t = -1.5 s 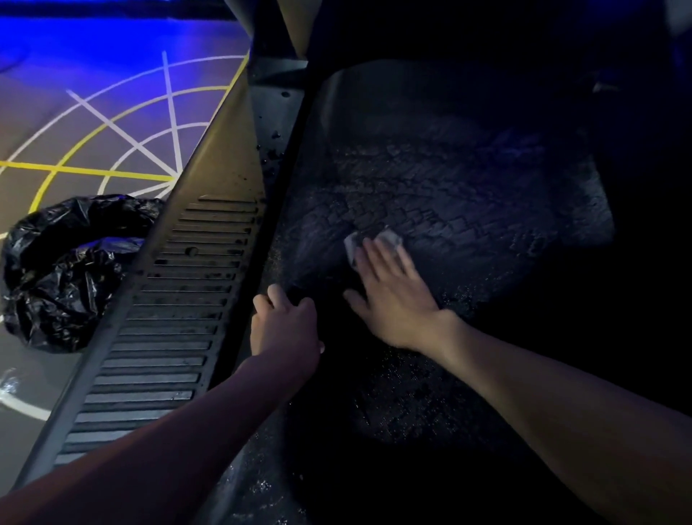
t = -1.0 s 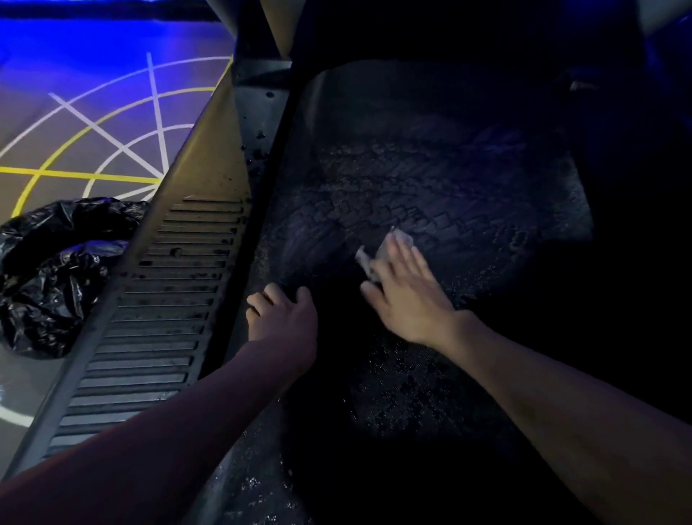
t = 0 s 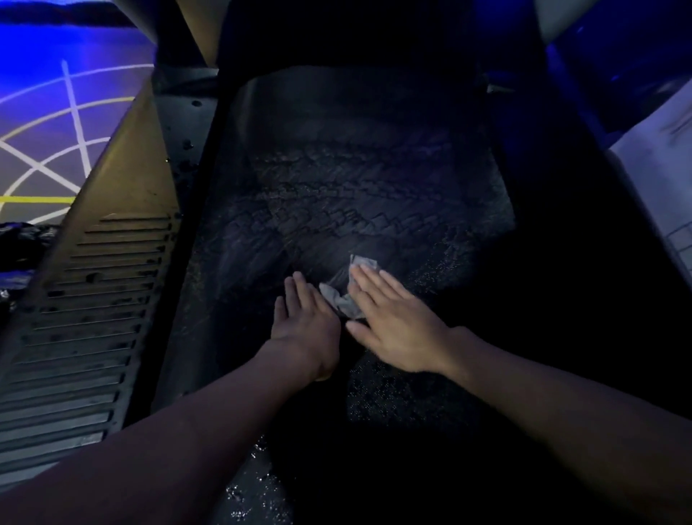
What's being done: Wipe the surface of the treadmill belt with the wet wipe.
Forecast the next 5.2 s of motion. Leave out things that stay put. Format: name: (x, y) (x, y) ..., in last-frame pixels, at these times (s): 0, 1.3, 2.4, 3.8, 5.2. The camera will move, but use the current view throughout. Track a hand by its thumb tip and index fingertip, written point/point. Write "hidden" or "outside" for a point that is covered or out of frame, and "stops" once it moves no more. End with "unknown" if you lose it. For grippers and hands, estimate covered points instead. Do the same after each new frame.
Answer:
white wet wipe: (348, 288) (438, 271) (484, 281) (438, 280) (367, 276)
left hand: (320, 352)/(303, 282) (403, 373)/(379, 277) (424, 374)/(394, 287) (378, 386)/(368, 286) (311, 365)/(287, 285)
right hand: (350, 317)/(351, 274) (423, 300)/(431, 258) (474, 295)/(492, 262) (432, 308)/(427, 265) (363, 304)/(365, 259)

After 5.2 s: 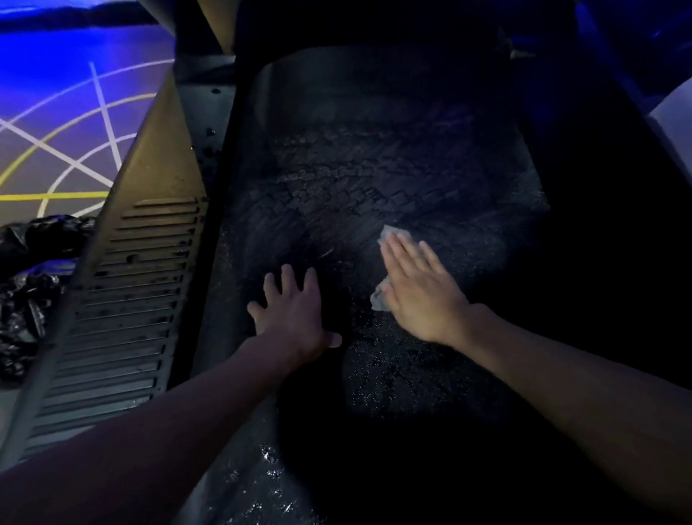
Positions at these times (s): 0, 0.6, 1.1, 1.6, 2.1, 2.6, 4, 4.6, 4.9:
white wet wipe: (389, 251) (363, 247) (329, 255) (279, 278) (240, 275) (224, 272) (295, 281) (312, 289) (322, 289)
left hand: (336, 339)/(310, 263) (309, 341)/(271, 271) (285, 367)/(245, 289) (280, 380)/(242, 291) (275, 381)/(242, 333) (279, 376)/(230, 338) (274, 384)/(249, 300) (305, 399)/(257, 304) (302, 398)/(288, 294)
right hand: (385, 278)/(386, 235) (358, 276)/(357, 233) (330, 272)/(325, 233) (288, 300)/(274, 260) (245, 312)/(238, 269) (220, 311)/(214, 267) (290, 316)/(288, 268) (313, 327)/(307, 281) (320, 335)/(320, 284)

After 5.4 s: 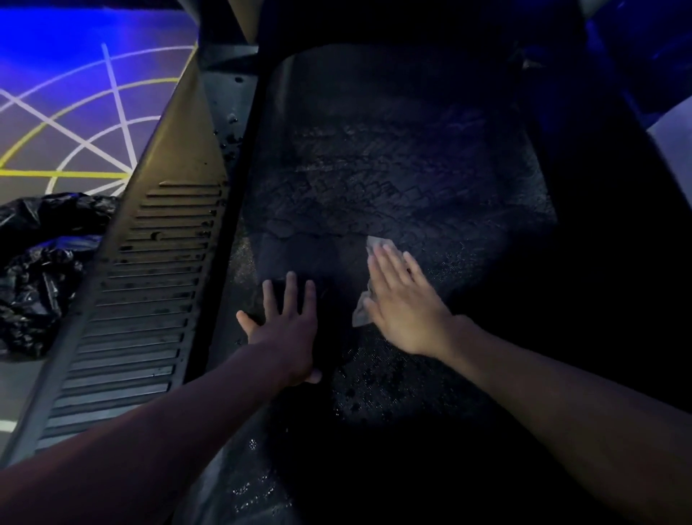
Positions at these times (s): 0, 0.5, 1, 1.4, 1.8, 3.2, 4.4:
white wet wipe: (373, 271) (380, 288) (411, 266) (411, 267) (431, 280) (539, 287) (483, 279)
left hand: (315, 377)/(307, 278) (353, 376)/(323, 274) (344, 374)/(339, 271) (396, 373)/(378, 268) (393, 369)/(401, 275) (453, 378)/(453, 290) (430, 380)/(403, 286)
right hand: (366, 292)/(374, 250) (381, 317)/(376, 273) (411, 278)/(416, 243) (408, 295)/(409, 256) (439, 302)/(432, 262) (529, 300)/(553, 268) (474, 296)/(483, 258)

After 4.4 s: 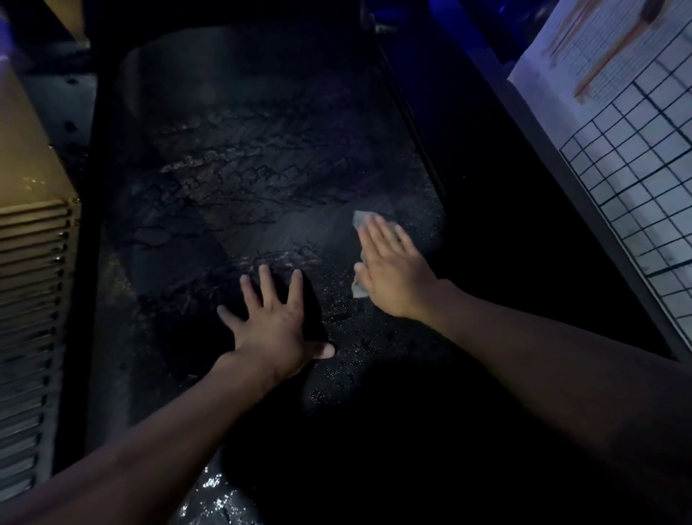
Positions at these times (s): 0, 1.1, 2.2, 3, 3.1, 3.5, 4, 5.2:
white wet wipe: (365, 240) (302, 253) (239, 261) (163, 283) (134, 317) (125, 286) (133, 303) (189, 315)
left hand: (334, 348)/(293, 266) (276, 352)/(223, 272) (222, 378)/(147, 299) (166, 432)/(140, 342) (166, 434)/(147, 357) (166, 427)/(128, 379) (167, 425)/(117, 377) (216, 413)/(131, 342)
right hand: (358, 259)/(365, 220) (296, 277)/(303, 236) (231, 300)/(235, 256) (159, 319)/(160, 272) (144, 340)/(134, 298) (129, 328)/(123, 279) (138, 344)/(130, 296) (193, 342)/(178, 296)

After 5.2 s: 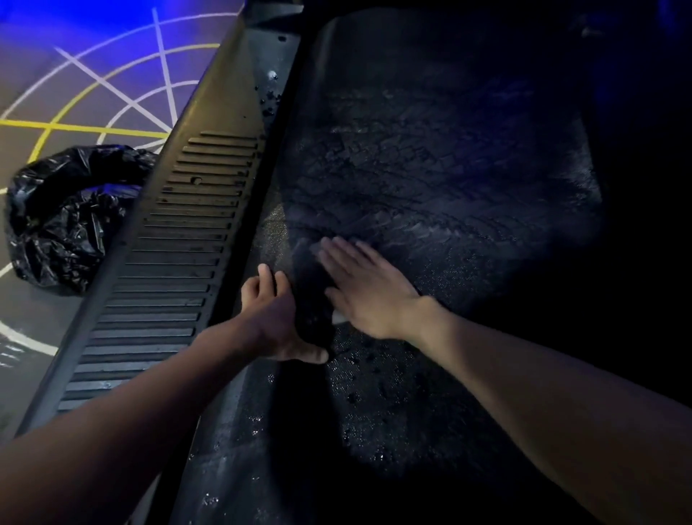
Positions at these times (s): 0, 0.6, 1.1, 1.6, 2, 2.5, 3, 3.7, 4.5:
white wet wipe: (328, 262) (367, 263) (408, 261) (446, 276) (466, 285) (539, 273) (581, 279) (535, 318) (486, 319)
left hand: (328, 355)/(275, 268) (334, 360)/(311, 268) (367, 362)/(342, 263) (410, 374)/(386, 265) (404, 371)/(409, 285) (450, 375)/(424, 278) (450, 372)/(475, 291) (465, 392)/(451, 310) (412, 403)/(411, 298)
right hand: (325, 286)/(323, 242) (364, 293)/(363, 247) (401, 285)/(405, 240) (445, 294)/(442, 249) (463, 317)/(460, 267) (530, 301)/(531, 252) (561, 293)/(587, 263) (528, 351)/(533, 301) (482, 361)/(480, 308)

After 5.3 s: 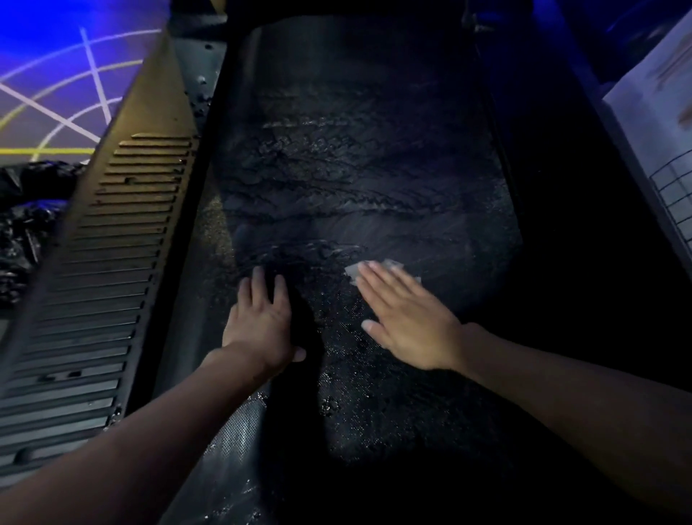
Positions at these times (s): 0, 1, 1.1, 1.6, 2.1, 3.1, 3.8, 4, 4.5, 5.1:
white wet wipe: (368, 274) (340, 257) (307, 282) (274, 289) (275, 271) (207, 283) (201, 310) (238, 294) (260, 318) (318, 307)
left hand: (302, 355)/(277, 269) (281, 368)/(240, 285) (283, 367)/(237, 292) (269, 381)/(227, 291) (266, 387)/(207, 304) (249, 395)/(198, 331) (247, 395)/(169, 321) (249, 397)/(177, 319) (248, 398)/(226, 310) (299, 380)/(258, 301)
right hand: (366, 313)/(365, 267) (325, 293)/(333, 249) (314, 318)/(308, 272) (279, 329)/(277, 280) (263, 311)/(269, 264) (214, 312)/(209, 271) (213, 351)/(202, 303) (234, 324)/(229, 277) (269, 358)/(254, 310) (319, 344)/(313, 294)

